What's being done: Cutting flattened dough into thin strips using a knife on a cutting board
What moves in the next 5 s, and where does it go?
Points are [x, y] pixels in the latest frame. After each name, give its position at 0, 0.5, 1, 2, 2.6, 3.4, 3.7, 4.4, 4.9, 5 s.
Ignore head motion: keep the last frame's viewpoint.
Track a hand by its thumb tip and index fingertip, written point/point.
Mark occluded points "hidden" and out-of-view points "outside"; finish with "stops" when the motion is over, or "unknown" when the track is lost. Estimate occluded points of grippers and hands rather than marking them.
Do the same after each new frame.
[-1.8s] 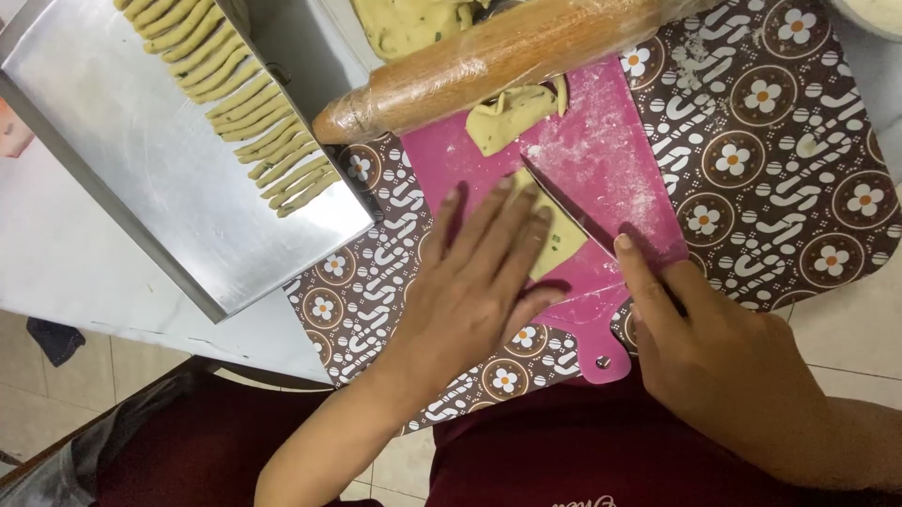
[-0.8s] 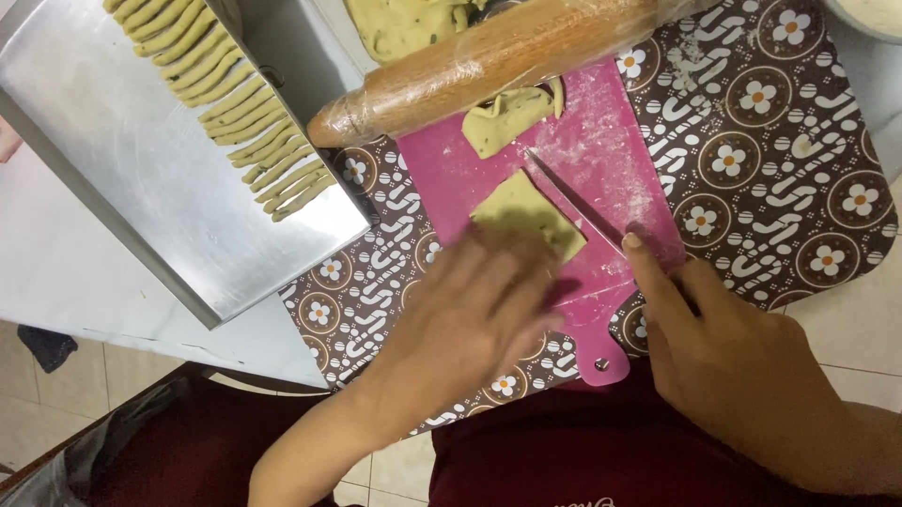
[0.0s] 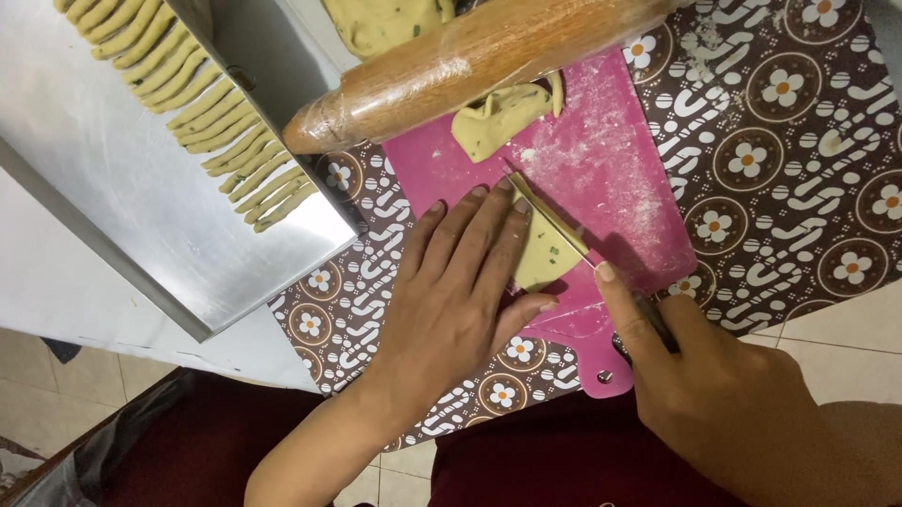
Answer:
kitchen knife with dark handle: [588, 256] [583, 258] [584, 259] [583, 255] [585, 257] [594, 265] [588, 264] [596, 271] stops
right hand: [646, 332]/[604, 272] [655, 332]/[596, 271] [661, 330]/[594, 269] [638, 326]/[596, 265] [643, 331]/[600, 269] [643, 342]/[613, 278] [654, 334]/[605, 277] [666, 360]/[613, 290] [677, 350]/[618, 290] [680, 350]/[620, 291]

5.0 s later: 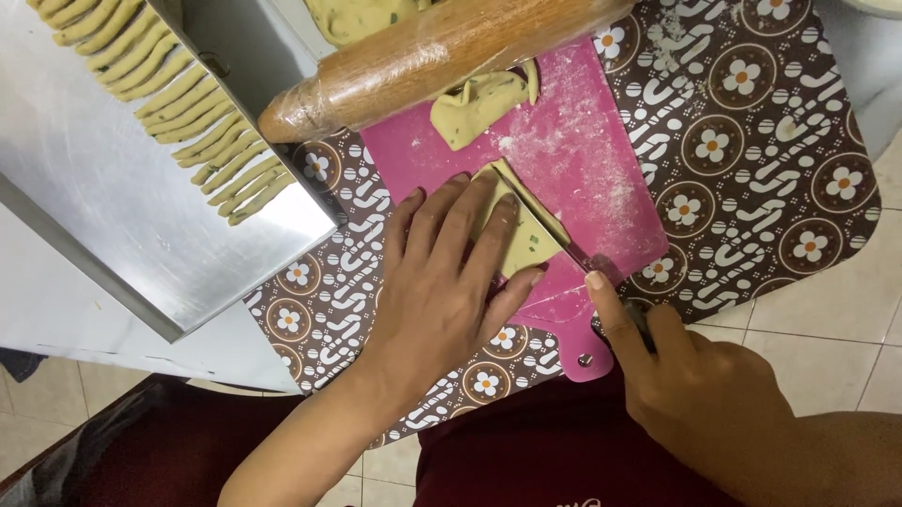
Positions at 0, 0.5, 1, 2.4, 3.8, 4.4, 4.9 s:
kitchen knife with dark handle: [576, 262] [586, 268] [614, 244] [567, 242] [559, 255] [560, 256] [550, 242]
left hand: [547, 272]/[508, 206] [547, 273]/[508, 199] [534, 279]/[491, 197] [524, 281]/[488, 205] [532, 274]/[496, 200] stops
right hand: [656, 330]/[598, 275] [651, 334]/[607, 280] [663, 318]/[637, 252] [626, 317]/[592, 262] [630, 339]/[569, 269] [621, 334]/[573, 268] [619, 316]/[560, 251]

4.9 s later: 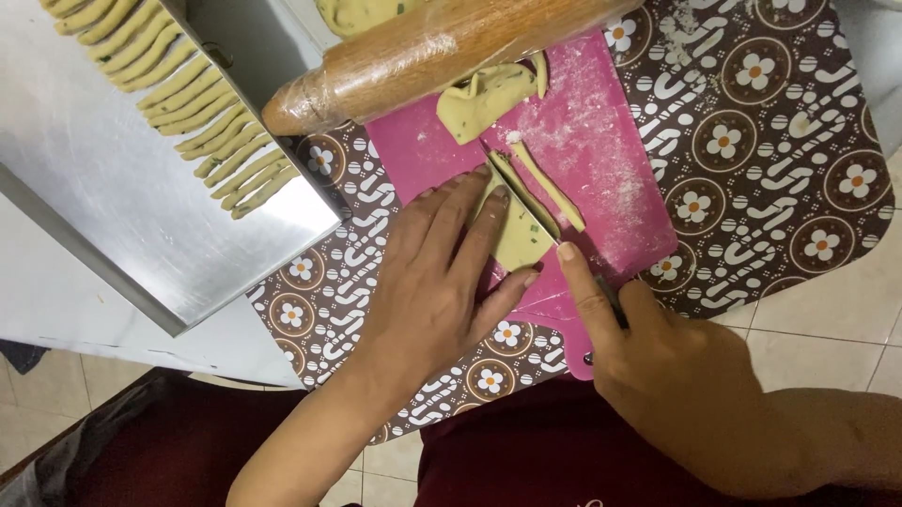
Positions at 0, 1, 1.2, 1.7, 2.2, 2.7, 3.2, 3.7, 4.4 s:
kitchen knife with dark handle: [555, 238] [563, 250] [568, 255] [568, 252] [590, 255] [585, 263] [599, 253] [563, 239] [566, 230]
thin dough strip: [550, 184] [550, 184] [550, 184] [550, 184] [550, 184] [550, 184] [555, 166] stops
thin dough strip: [527, 193] [527, 193] [527, 193] [527, 193] [527, 193] [527, 193] [542, 174] [550, 172] [550, 172]
left hand: [537, 274]/[503, 197] [535, 272]/[496, 197] [535, 273]/[496, 197] [535, 276]/[504, 200] [532, 273]/[502, 198] [533, 276]/[502, 200] [533, 278]/[498, 190] [533, 277]/[501, 190] [521, 280]/[471, 186]
right hand: [625, 313]/[565, 247] [641, 327]/[581, 260] [639, 331]/[585, 267] [645, 327]/[585, 263] [634, 324]/[612, 269] [651, 334]/[608, 277] [645, 326]/[633, 273] [609, 308]/[573, 245] [609, 288]/[580, 227]

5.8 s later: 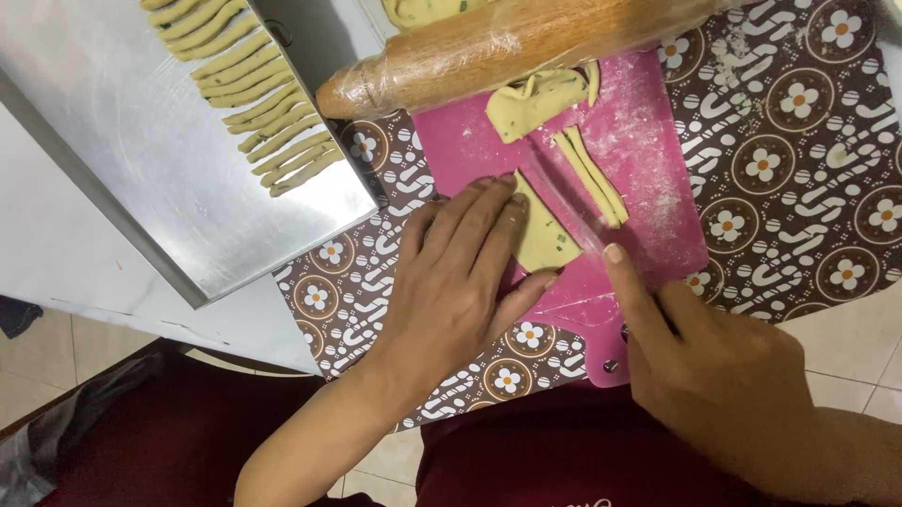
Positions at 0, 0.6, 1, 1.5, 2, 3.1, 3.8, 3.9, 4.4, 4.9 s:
kitchen knife with dark handle: [599, 242] [581, 256] [581, 256] [577, 254] [576, 257] [579, 257] [581, 257] [581, 258] [594, 267] [594, 273]
right hand: [650, 312]/[612, 249] [638, 325]/[594, 266] [638, 328]/[593, 267] [625, 327]/[588, 261] [627, 336]/[586, 268] [608, 321]/[589, 265] [617, 326]/[598, 263] [621, 328]/[596, 265] [646, 327]/[607, 275] [647, 338]/[609, 284]

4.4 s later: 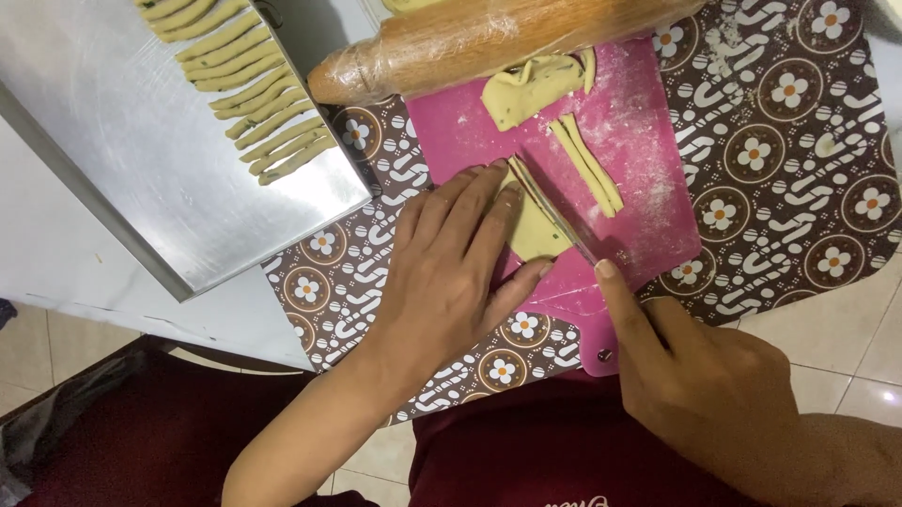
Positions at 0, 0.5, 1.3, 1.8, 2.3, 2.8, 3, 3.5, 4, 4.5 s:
kitchen knife with dark handle: [591, 256] [590, 263] [588, 262] [591, 259] [623, 245] [598, 247] [590, 238] [587, 232] [581, 241] [587, 249]
thin dough strip with green fleck: [541, 201] [541, 201] [541, 201] [541, 201] [566, 175] stops
left hand: [552, 263]/[516, 192] [554, 261]/[518, 192] [555, 264]/[519, 190] [554, 266]/[521, 195] [554, 266]/[518, 184] [543, 256]/[508, 175] [539, 256]/[511, 181] [496, 216]/[495, 162] [503, 208]/[496, 171] [503, 178]/[505, 173]
right hand: [642, 316]/[603, 264] [643, 327]/[605, 274] [641, 324]/[604, 272] [646, 317]/[604, 268] [662, 302]/[636, 252] [660, 306]/[614, 255] [651, 296]/[602, 240] [642, 296]/[602, 237] [638, 304]/[596, 245] [638, 306]/[603, 252]

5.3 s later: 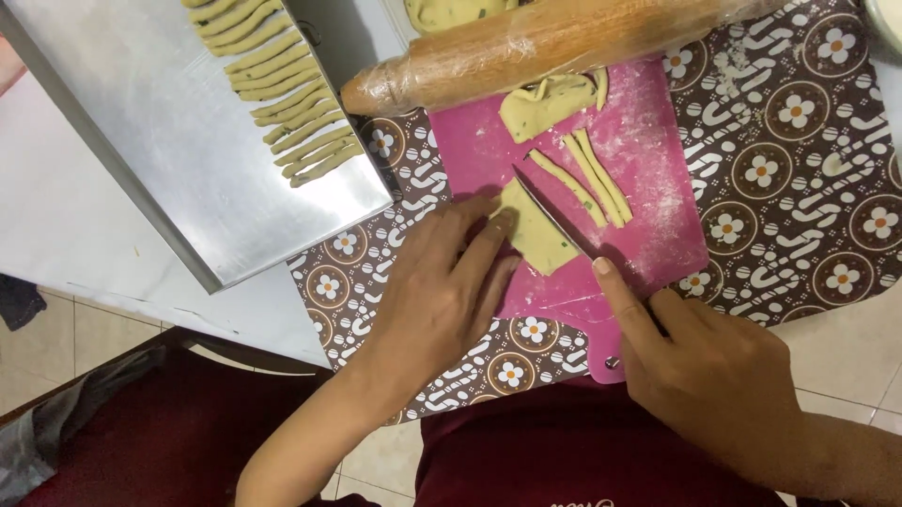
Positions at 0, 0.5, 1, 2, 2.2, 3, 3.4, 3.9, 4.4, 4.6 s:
kitchen knife with dark handle: [588, 256] [583, 255] [583, 256] [577, 263] [569, 253] [570, 252] [576, 261] [571, 253] [572, 252] [568, 243]
left hand: [519, 254]/[509, 212] [529, 259]/[513, 201] [533, 257]/[517, 203] [531, 257]/[517, 203] [530, 255]/[515, 203] [550, 271]/[518, 204] stops
right hand: [653, 309]/[602, 259] [650, 316]/[596, 262] [650, 321]/[593, 265] [653, 342]/[591, 275] [599, 315]/[582, 261] [600, 311]/[581, 260] [634, 330]/[590, 271] [624, 315]/[584, 263] [627, 319]/[588, 262] [626, 304]/[581, 249]

